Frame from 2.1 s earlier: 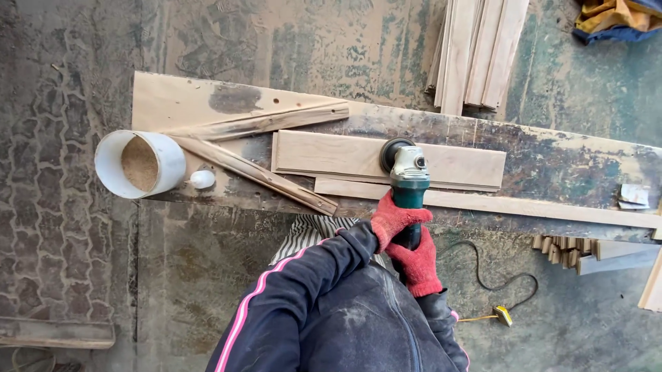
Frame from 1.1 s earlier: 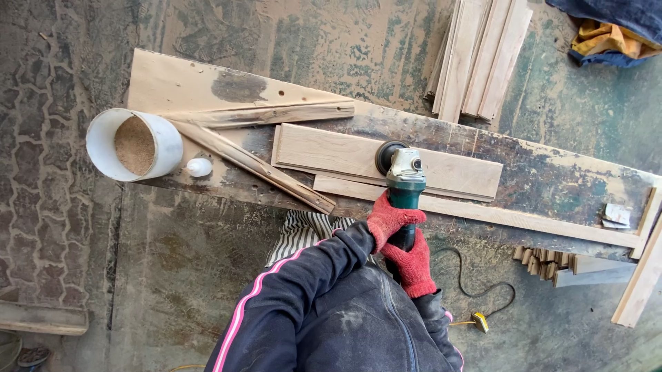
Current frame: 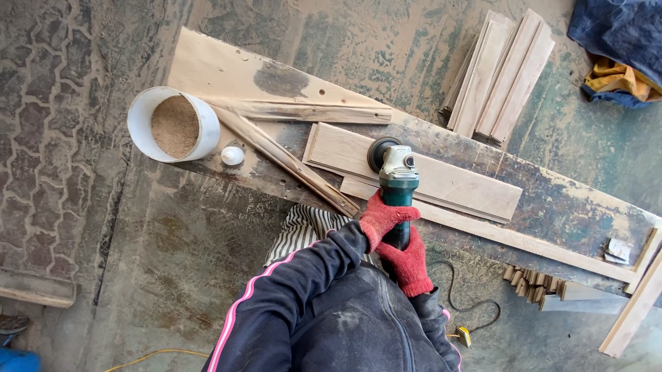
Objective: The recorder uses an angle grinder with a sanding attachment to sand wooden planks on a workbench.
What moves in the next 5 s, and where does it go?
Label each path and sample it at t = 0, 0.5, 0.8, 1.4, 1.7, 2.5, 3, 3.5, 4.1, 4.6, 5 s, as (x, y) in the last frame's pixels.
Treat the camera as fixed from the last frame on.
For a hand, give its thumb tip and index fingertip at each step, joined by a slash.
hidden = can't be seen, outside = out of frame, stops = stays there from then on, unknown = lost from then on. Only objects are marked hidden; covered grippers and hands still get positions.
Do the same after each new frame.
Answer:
teal angle grinder with sanding disc: (397, 186) (381, 183) (389, 188) (441, 212) (420, 215) (347, 192) (346, 189) (406, 202) (330, 175) (363, 183) (415, 205)
left hand: (421, 215)/(400, 195) (406, 206)/(387, 189) (411, 207)/(393, 191) (457, 235)/(439, 212) (437, 240)/(421, 219) (369, 213)/(354, 194) (370, 208)/(357, 191) (424, 227)/(409, 206) (355, 192)/(342, 179) (384, 204)/(369, 186) (429, 230)/(417, 209)
right hand: (375, 242)/(396, 233) (362, 239)/(385, 228) (368, 245)/(388, 236) (410, 264)/(425, 258) (390, 266)/(406, 262) (327, 253)/(348, 243) (328, 251)/(349, 239) (376, 256)/(393, 250) (316, 240)/(336, 229) (340, 245)/(360, 237) (382, 254)/(397, 251)

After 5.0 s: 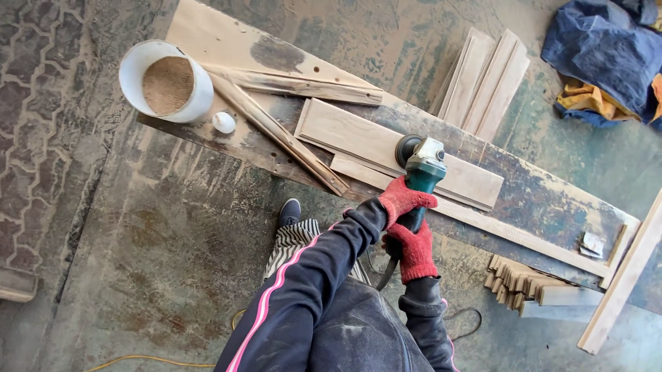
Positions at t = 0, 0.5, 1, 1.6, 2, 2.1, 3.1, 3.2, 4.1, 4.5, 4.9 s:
teal angle grinder with sanding disc: (421, 179) (373, 167) (344, 156) (407, 178) (344, 159) (337, 158) (416, 188) (434, 197) (337, 159) (408, 171) (383, 157)
left hand: (434, 204)/(421, 187) (390, 188)/(376, 173) (366, 175)/(352, 164) (422, 203)/(408, 186) (367, 177)/(352, 165) (363, 176)/(349, 164) (433, 213)/(416, 196) (447, 225)/(430, 206) (363, 177)/(346, 166) (425, 194)/(410, 180) (403, 178)/(387, 167)
right hand: (389, 223)/(403, 223) (349, 224)/(368, 216) (324, 215)/(345, 206) (375, 228)/(392, 225) (323, 219)/(345, 207) (317, 220)/(339, 207) (382, 238)/(399, 233) (396, 243)/(410, 241) (314, 218)/(336, 204) (380, 226)/(399, 218) (362, 213)/(381, 204)

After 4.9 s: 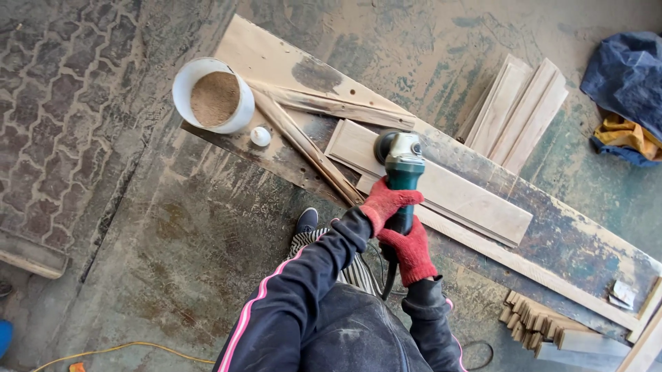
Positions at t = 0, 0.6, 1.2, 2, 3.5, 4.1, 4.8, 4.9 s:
teal angle grinder with sanding disc: (402, 175) (373, 158) (428, 193) (363, 157) (392, 169) (382, 167) (415, 184) (432, 194)
left hand: (421, 197)/(405, 184) (393, 176)/(379, 166) (444, 219)/(429, 201) (383, 176)/(370, 166) (406, 190)/(394, 178) (403, 187)/(389, 174) (431, 206)/(417, 190) (447, 219)/(432, 201)
right hand: (377, 230)/(396, 222) (349, 220)/(370, 208) (394, 243)/(412, 240) (343, 221)/(363, 209) (363, 225)/(382, 219) (355, 225)/(374, 217) (383, 236)/(400, 231) (399, 242)/(414, 239)

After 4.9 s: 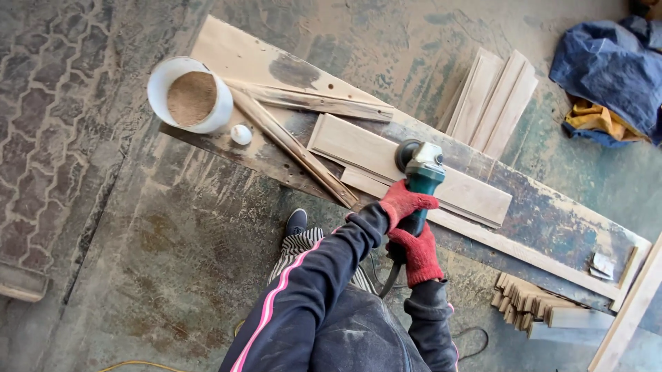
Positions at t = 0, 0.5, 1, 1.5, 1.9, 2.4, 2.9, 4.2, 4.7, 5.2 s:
teal angle grinder with sanding disc: (421, 182) (403, 183) (348, 162) (427, 197) (383, 172) (381, 159) (491, 207) (441, 192) (440, 183) (431, 179)
left hand: (437, 205)/(422, 190) (422, 205)/(406, 189) (374, 178)/(358, 169) (441, 219)/(426, 202) (402, 190)/(388, 178) (400, 172)/(382, 163) (513, 229)/(489, 214) (459, 204)/(438, 196) (464, 195)/(439, 186) (456, 189)/(428, 182)
right hand: (392, 231)/(407, 228) (376, 237)/(394, 231) (328, 226)/(349, 210) (392, 246)/(409, 241) (355, 230)/(375, 216) (363, 219)/(380, 203) (464, 254)/(477, 249) (423, 247)/(435, 235) (419, 240)/(431, 226) (423, 240)/(432, 223)

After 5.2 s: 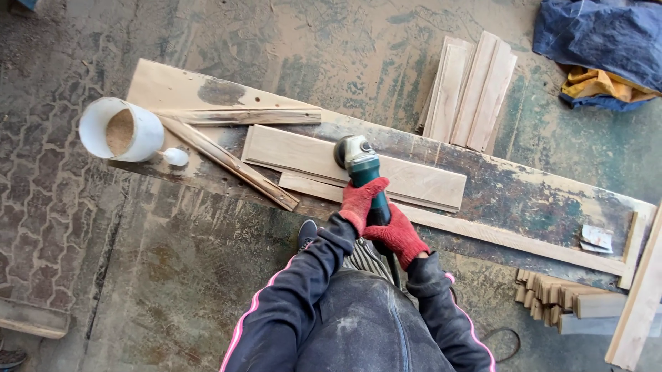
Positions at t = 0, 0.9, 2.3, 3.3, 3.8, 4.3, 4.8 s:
teal angle grinder with sanding disc: (364, 174) (421, 198) (408, 195) (391, 199) (419, 193) (334, 164) (402, 185)
left hand: (393, 180)/(374, 178) (442, 215)/(425, 205) (429, 209)/(413, 201) (416, 214)/(398, 205) (442, 211)/(426, 201) (356, 170)/(342, 166) (421, 198)/(407, 189)
right hand: (352, 237)/(370, 219) (396, 252)/(415, 243) (382, 247)/(401, 237) (369, 257)/(388, 241) (387, 245)/(407, 239) (325, 229)/(343, 209) (380, 246)/(398, 233)

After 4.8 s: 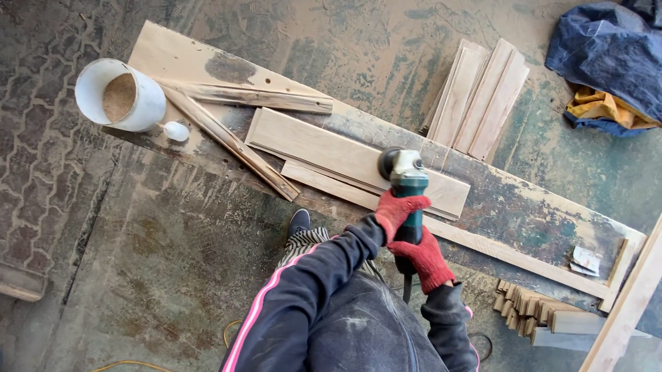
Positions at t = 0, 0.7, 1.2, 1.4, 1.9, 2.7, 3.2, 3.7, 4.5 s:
teal angle grinder with sanding disc: (409, 188) (335, 169) (415, 189) (428, 198) (331, 169) (399, 192) (304, 154) (400, 185) (378, 182)
left hand: (426, 203)/(411, 192) (361, 177)/(346, 171) (432, 204)/(419, 192) (445, 215)/(431, 205) (358, 177)/(343, 171) (417, 208)/(404, 196) (334, 161)/(319, 157) (417, 202)/(405, 190) (393, 202)/(386, 189)
right hand: (381, 248)/(399, 236) (319, 235)/(339, 216) (387, 247)/(405, 238) (395, 253)/(412, 247) (318, 236)/(337, 215) (371, 251)/(389, 239) (292, 222)/(311, 201) (370, 246)/(388, 237) (342, 237)/(358, 223)

